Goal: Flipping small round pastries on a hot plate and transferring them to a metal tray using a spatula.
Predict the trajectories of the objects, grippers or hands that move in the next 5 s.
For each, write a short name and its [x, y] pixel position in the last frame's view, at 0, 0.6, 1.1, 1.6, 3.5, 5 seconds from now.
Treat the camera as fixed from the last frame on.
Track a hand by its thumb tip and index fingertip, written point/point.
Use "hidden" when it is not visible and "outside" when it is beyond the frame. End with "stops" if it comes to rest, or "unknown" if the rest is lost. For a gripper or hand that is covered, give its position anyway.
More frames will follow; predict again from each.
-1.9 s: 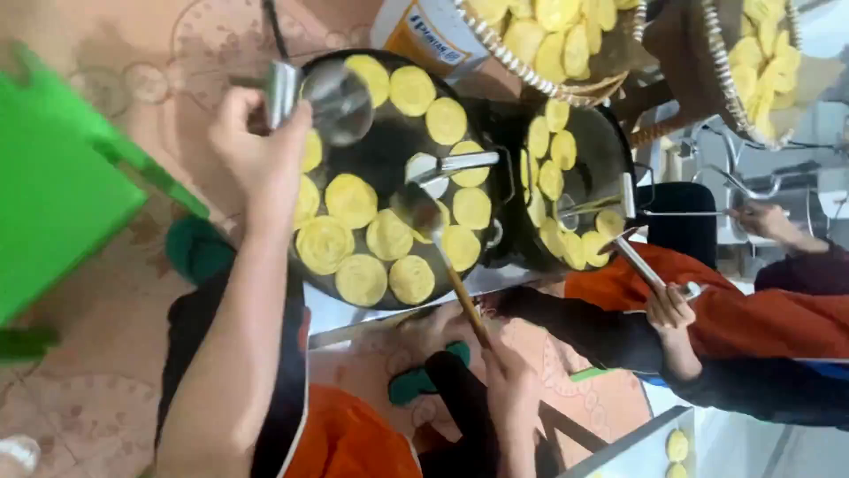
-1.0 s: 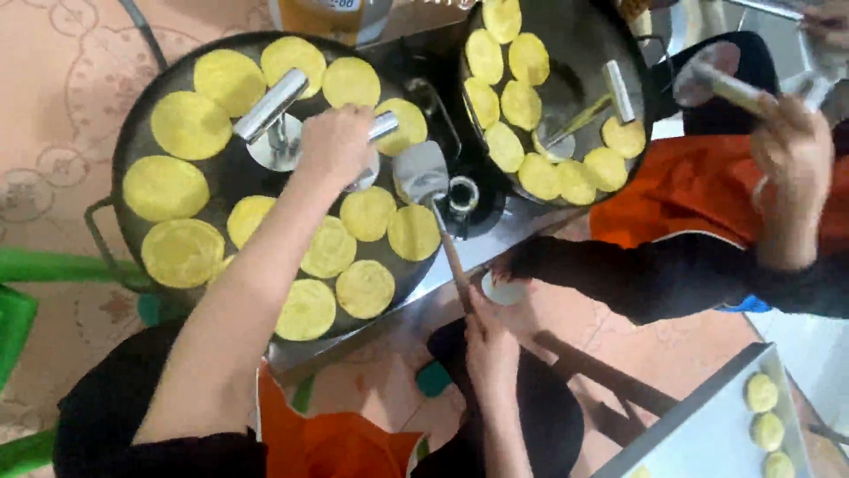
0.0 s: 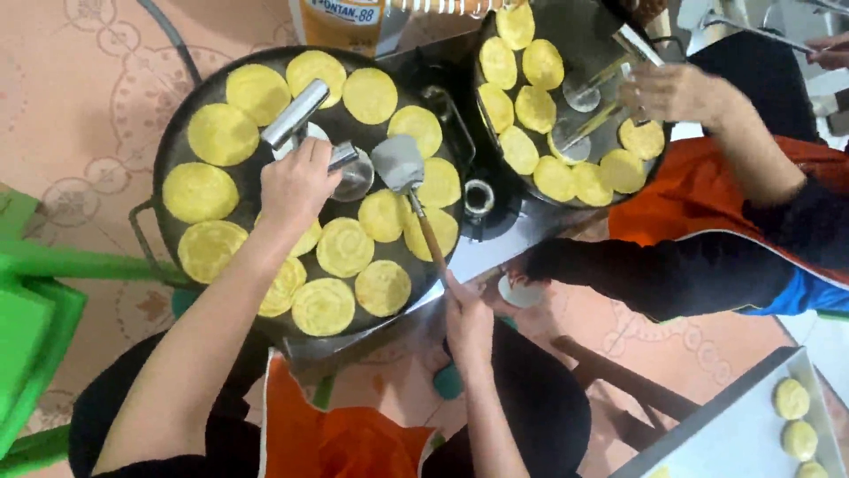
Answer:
metal spatula with wooden handle: [426, 230] [435, 227] [399, 239] [433, 212] outside outside
steel press with T-handle: [345, 166] [289, 204] [141, 181] [130, 181] [269, 170] [269, 170]
flat round yellow pastry: hidden hidden [328, 181] [372, 167] stops
left hand: [344, 163]/[324, 157] [259, 211]/[234, 208] [119, 187]/[102, 203] [133, 189]/[104, 197] [44, 343]/[55, 257] outside
right hand: [450, 295]/[449, 271] [468, 290]/[461, 263] [448, 282]/[444, 293] [458, 286]/[462, 266] outside outside

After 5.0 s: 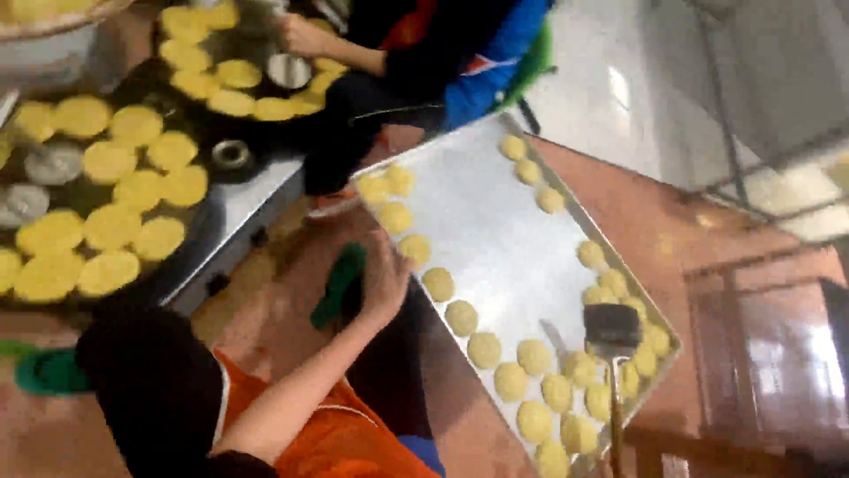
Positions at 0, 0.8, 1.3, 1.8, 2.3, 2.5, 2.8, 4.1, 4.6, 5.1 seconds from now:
metal spatula with wooden handle: [616, 392] [572, 289] [548, 306] [545, 272] [530, 263] [557, 270] [517, 250] hidden hidden hidden
steel press with T-handle: [48, 154] [48, 154] [48, 154] [48, 154] [48, 154] [48, 154] [48, 154] [63, 140] [79, 157] [17, 114]
handful of raw yellow dough rounds: [438, 284] [445, 257] [426, 239] [394, 168] [404, 174] [403, 184] [344, 244] outside outside outside
left hand: [412, 260]/[382, 231] [467, 269]/[438, 238] [419, 228]/[433, 214] [402, 152]/[384, 149] [399, 164]/[386, 157] [386, 178]/[384, 174] [338, 239]/[315, 220] outside outside outside
right hand: [598, 407]/[605, 415] [614, 348]/[592, 293] [561, 318]/[547, 303] [575, 290]/[547, 272] [550, 291]/[553, 312] [595, 328]/[598, 301] [484, 286]/[481, 273] [81, 140]/[58, 128] [109, 147]/[93, 146] [48, 100]/[30, 94]

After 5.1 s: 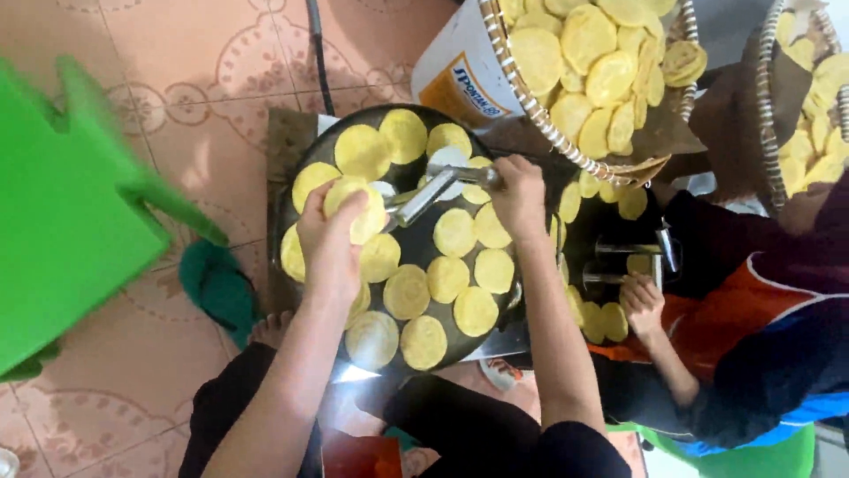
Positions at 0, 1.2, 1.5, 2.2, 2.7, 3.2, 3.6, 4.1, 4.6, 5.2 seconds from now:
steel press with T-handle: [464, 174] [443, 188] [448, 182] [449, 185] [450, 183] [451, 184] [452, 186] [472, 194] stops
steel press with T-handle: [409, 200] [409, 200] [409, 200] [409, 200] [409, 200] [409, 200] [409, 200] [410, 190] [449, 256] [462, 304]
handful of raw yellow dough rounds: [354, 210] [353, 212] [357, 214] [362, 220] [370, 221] [370, 225] [369, 224] [360, 218] [334, 212] [362, 204]
left hand: [366, 192]/[340, 178] [365, 196]/[341, 180] [371, 197]/[346, 182] [372, 204]/[351, 189] [382, 205]/[360, 189] [380, 209]/[359, 193] [379, 208]/[359, 193] [349, 193]/[342, 185] [339, 194]/[316, 183] [369, 189]/[360, 179]
right hand: [490, 183]/[490, 175] [452, 194]/[461, 178] [460, 189]/[469, 178] [453, 193]/[465, 174] [457, 186]/[466, 173] [461, 182]/[475, 167] [462, 186]/[475, 174] [416, 186]/[430, 177] [467, 267]/[477, 259] [482, 327]/[489, 326]

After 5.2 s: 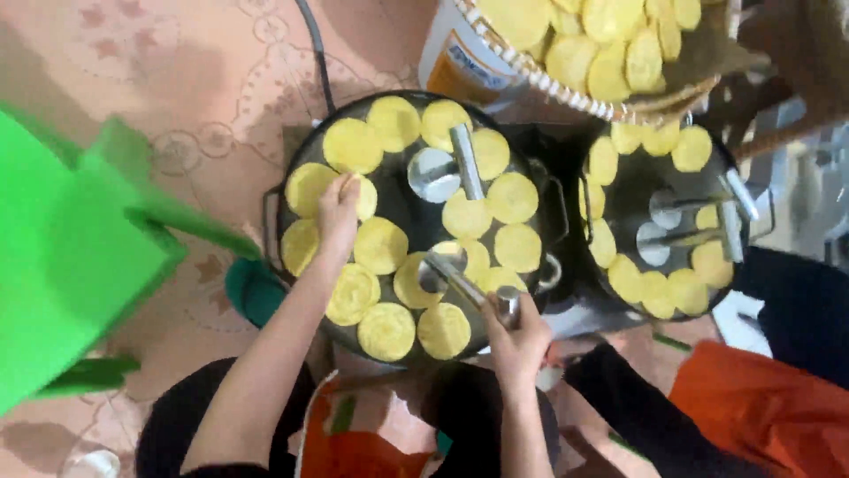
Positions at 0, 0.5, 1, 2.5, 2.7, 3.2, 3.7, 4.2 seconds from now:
steel press with T-handle: [468, 287] [482, 286] [445, 231] [393, 188] [392, 186] [390, 185] [392, 184] [384, 187]
handful of raw yellow dough rounds: [356, 197] [372, 193] [296, 215] [283, 214] [290, 215] [290, 212] [297, 217] [302, 215]
left hand: [358, 181]/[351, 172] [372, 180]/[370, 174] [293, 210]/[288, 198] [270, 205]/[280, 199] [277, 205]/[286, 200] [279, 202]/[288, 196] [289, 207]/[294, 201] [294, 204]/[301, 197]
right hand: [489, 308]/[497, 306] [497, 308]/[508, 300] [456, 247]/[471, 245] [400, 182]/[410, 173] [401, 178]/[408, 169] [397, 176]/[400, 164] [398, 173]/[400, 158] [383, 179]/[392, 151]

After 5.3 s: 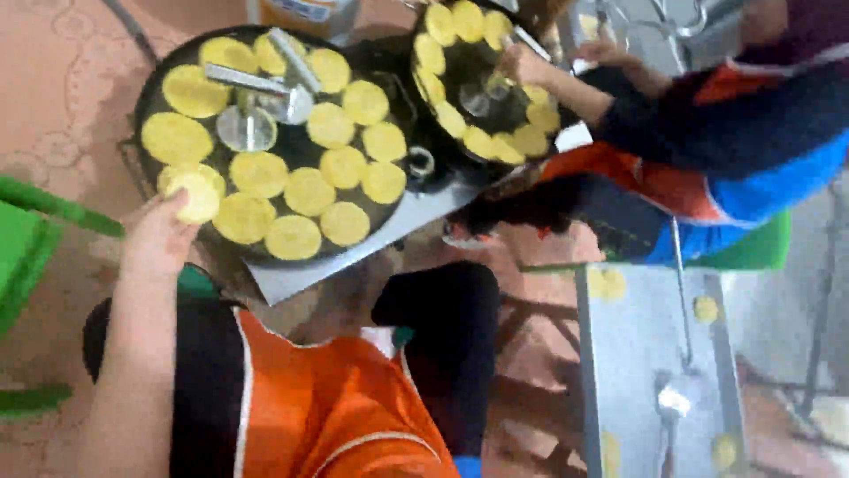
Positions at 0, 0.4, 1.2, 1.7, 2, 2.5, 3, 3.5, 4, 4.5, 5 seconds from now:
metal spatula with wooden handle: [670, 425] outside outside [541, 380] [427, 302] [419, 203] [421, 190] [429, 251] [432, 232] [425, 206] [379, 285]
handful of raw yellow dough rounds: [192, 197] [271, 287] [538, 355] [630, 376] [630, 376] hidden hidden hidden hidden hidden hidden
left hand: [189, 192]/[179, 188] [263, 287]/[263, 269] [537, 364]/[537, 339] [539, 378]/[534, 355] [182, 218]/[174, 204] [178, 201]/[177, 199] [225, 212]/[220, 208] [360, 275]/[356, 281] [381, 301]/[379, 311] [127, 344]/[103, 319] [65, 384]/[33, 379]

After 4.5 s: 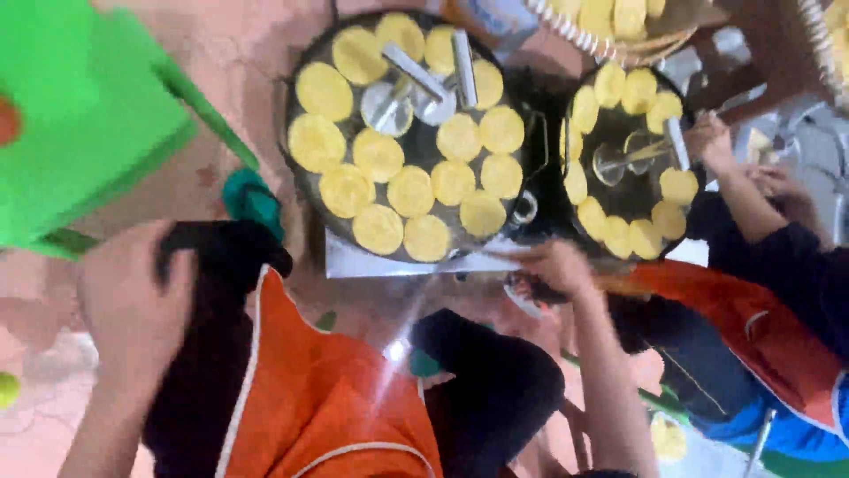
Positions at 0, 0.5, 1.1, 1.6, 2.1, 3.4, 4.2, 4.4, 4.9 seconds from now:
metal spatula with wooden handle: [511, 256] [442, 314] [457, 270] [459, 269] [427, 272] [493, 269] [568, 192] [534, 198] [507, 243]
flat round yellow pastry: [379, 228] [379, 228] [367, 226] outside hidden hidden hidden hidden hidden
flat round yellow pastry: [346, 190] [346, 190] [346, 190] [346, 190] [350, 219] [340, 208] stops
left hand: [195, 259]/[188, 228] [132, 274]/[110, 256] [126, 282]/[111, 267] [137, 281]/[123, 264] [118, 276]/[108, 263] [124, 279]/[106, 263] [119, 279]/[105, 263] [114, 279]/[100, 264] [138, 277]/[126, 260]
right hand: [538, 266]/[519, 258] [458, 346]/[443, 311] [465, 284]/[460, 269] [482, 269]/[475, 254] [446, 305]/[434, 283] [517, 306]/[495, 275] [608, 222]/[593, 221] [548, 213]/[543, 224] [521, 250]/[513, 243]

